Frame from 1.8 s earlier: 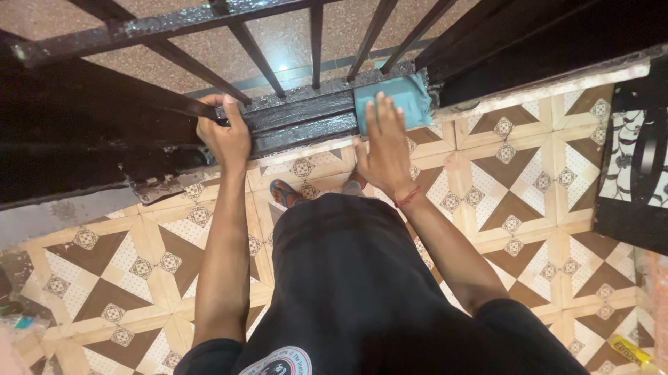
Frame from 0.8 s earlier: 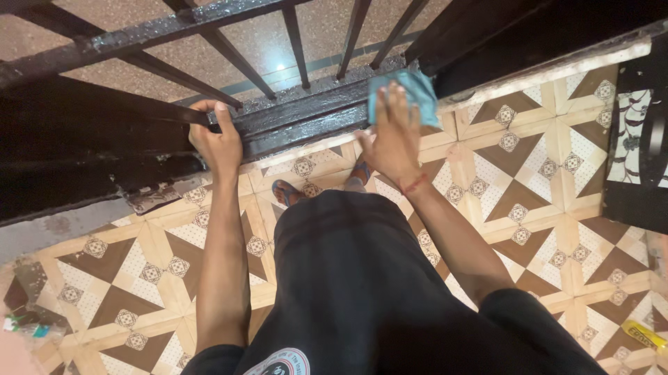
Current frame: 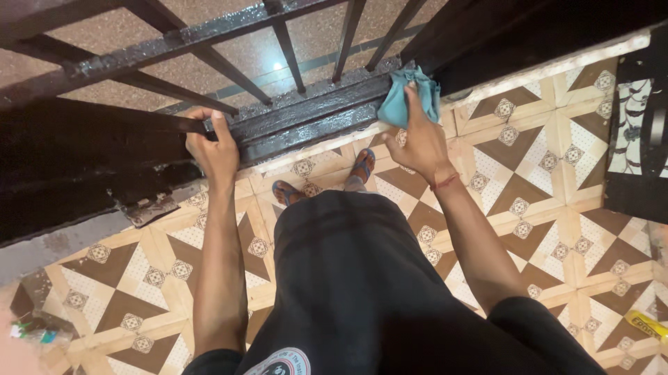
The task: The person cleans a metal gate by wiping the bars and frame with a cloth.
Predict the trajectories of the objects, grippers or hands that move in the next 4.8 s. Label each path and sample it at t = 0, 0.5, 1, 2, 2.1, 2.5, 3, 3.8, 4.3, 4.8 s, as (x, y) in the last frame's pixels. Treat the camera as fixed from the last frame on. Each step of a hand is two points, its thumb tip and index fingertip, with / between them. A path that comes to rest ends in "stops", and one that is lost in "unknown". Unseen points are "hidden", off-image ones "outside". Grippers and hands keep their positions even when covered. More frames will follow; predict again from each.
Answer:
light blue cloth: (408, 98) (409, 93) (410, 92) (412, 89) (411, 81) (374, 108) (412, 106) (356, 121) (370, 121) (333, 122)
right hand: (387, 137)/(411, 85) (392, 131)/(406, 125) (387, 130)/(405, 129) (386, 117)/(405, 122) (386, 109)/(405, 112) (352, 161)/(356, 136) (381, 135)/(390, 120) (351, 150)/(349, 126) (360, 147)/(356, 134) (333, 157)/(335, 123)

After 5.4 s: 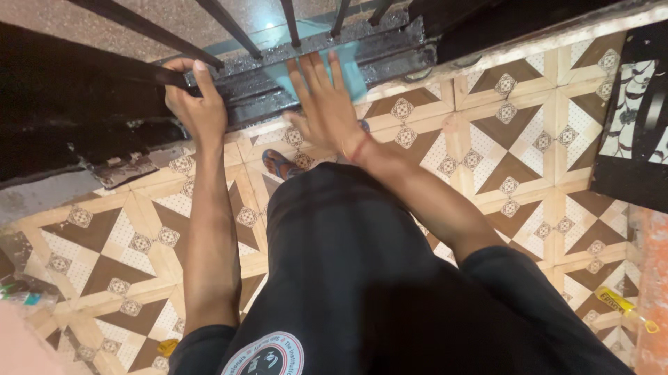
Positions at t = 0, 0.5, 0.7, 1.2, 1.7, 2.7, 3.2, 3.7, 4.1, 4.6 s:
light blue cloth: (322, 75) (334, 76) (392, 58) (294, 90) (351, 66) (395, 43) outside outside (367, 18) outside
right hand: (285, 117)/(293, 61) (278, 112)/(281, 80) (326, 74)/(340, 40) (245, 115)/(245, 89) (319, 83)/(333, 51) (426, 31)/(402, 11) outside outside outside/(365, 5) outside

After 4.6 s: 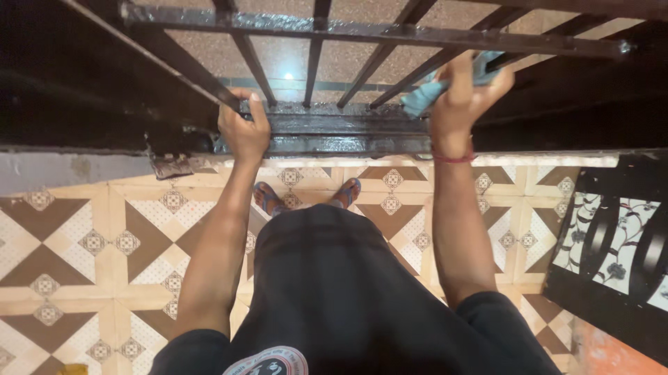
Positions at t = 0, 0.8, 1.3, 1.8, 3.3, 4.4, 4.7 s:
light blue cloth: (451, 81) (387, 148) (372, 115) (425, 55) (375, 110) (342, 166) (337, 156)
left hand: (255, 97)/(248, 96) (250, 100)/(244, 100) (251, 99)/(245, 101) (249, 99)/(244, 101) (254, 100)/(249, 100) (331, 174)/(324, 167) (351, 173)/(333, 138)
right hand: (462, 54)/(468, 61) (395, 143)/(410, 119) (379, 106)/(387, 86) (398, 24)/(421, 20) (362, 99)/(367, 94) (352, 164)/(341, 160) (358, 168)/(343, 149)

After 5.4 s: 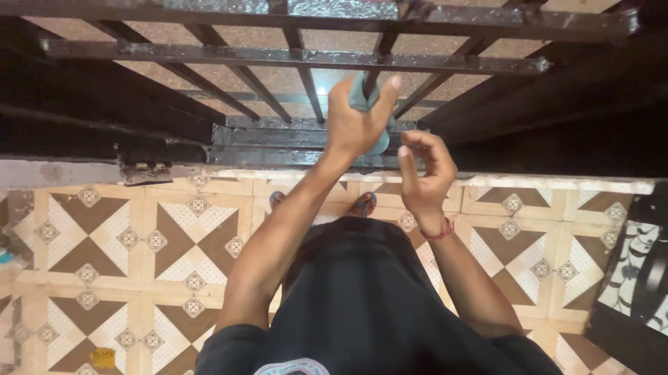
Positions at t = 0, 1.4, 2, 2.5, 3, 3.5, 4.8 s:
light blue cloth: (367, 106) (286, 134) (305, 66) (317, 101) (315, 73) (314, 117) (281, 97)
left hand: (395, 78)/(381, 101) (288, 132)/(299, 124) (354, 55)/(353, 60) (341, 93)/(328, 110) (356, 53)/(349, 53) (301, 124)/(304, 106) (301, 83)/(291, 100)
right hand: (404, 148)/(410, 135) (381, 139)/(387, 131) (339, 163)/(341, 160) (354, 134)/(356, 128) (356, 140)/(359, 137) (352, 136)/(354, 133) (348, 144)/(350, 138)

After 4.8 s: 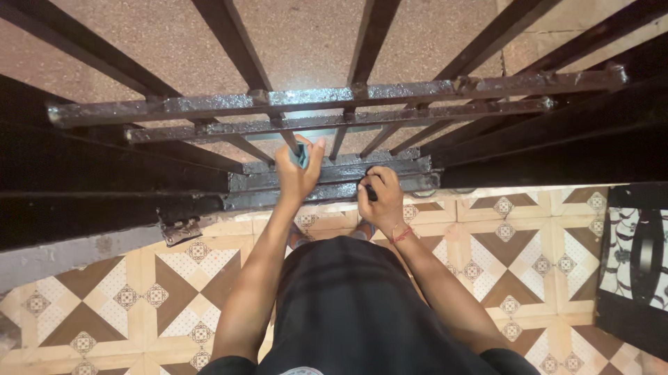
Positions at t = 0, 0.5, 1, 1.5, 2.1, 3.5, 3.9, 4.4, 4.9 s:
light blue cloth: (303, 155) (291, 147) (299, 172) (258, 174) (274, 170) (236, 157) (276, 170) (260, 153) (280, 164)
left hand: (320, 141)/(312, 157) (325, 129)/(308, 123) (293, 173)/(291, 159) (247, 177)/(229, 161) (256, 154)/(262, 143) (225, 133)/(204, 114) (251, 151)/(262, 148) (244, 158)/(238, 129) (279, 163)/(275, 150)

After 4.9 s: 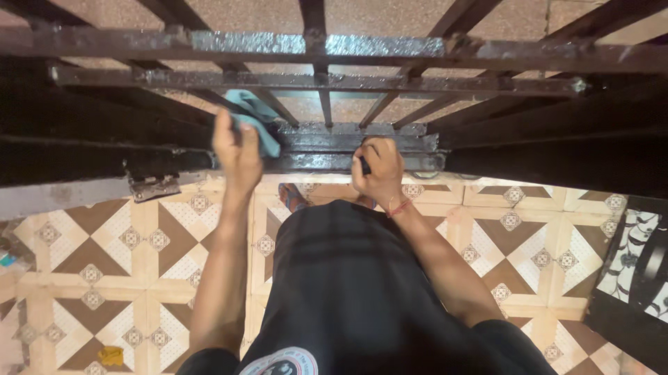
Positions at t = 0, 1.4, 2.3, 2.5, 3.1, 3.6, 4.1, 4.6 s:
light blue cloth: (253, 119) (309, 179) (350, 183) (347, 165) (324, 161) (318, 134) (322, 135) (354, 143)
left hand: (250, 117)/(248, 103) (310, 165)/(304, 159) (304, 194)/(307, 176) (306, 179)/(306, 174) (314, 156)/(314, 141) (298, 144)/(286, 135) (258, 139)/(257, 141) (258, 138)/(261, 143)
right hand: (358, 158)/(359, 154) (311, 201)/(317, 161) (398, 150)/(380, 148) (401, 151)/(384, 139) (315, 193)/(325, 150) (318, 167)/(324, 116) (334, 157)/(316, 112) (367, 162)/(353, 123)

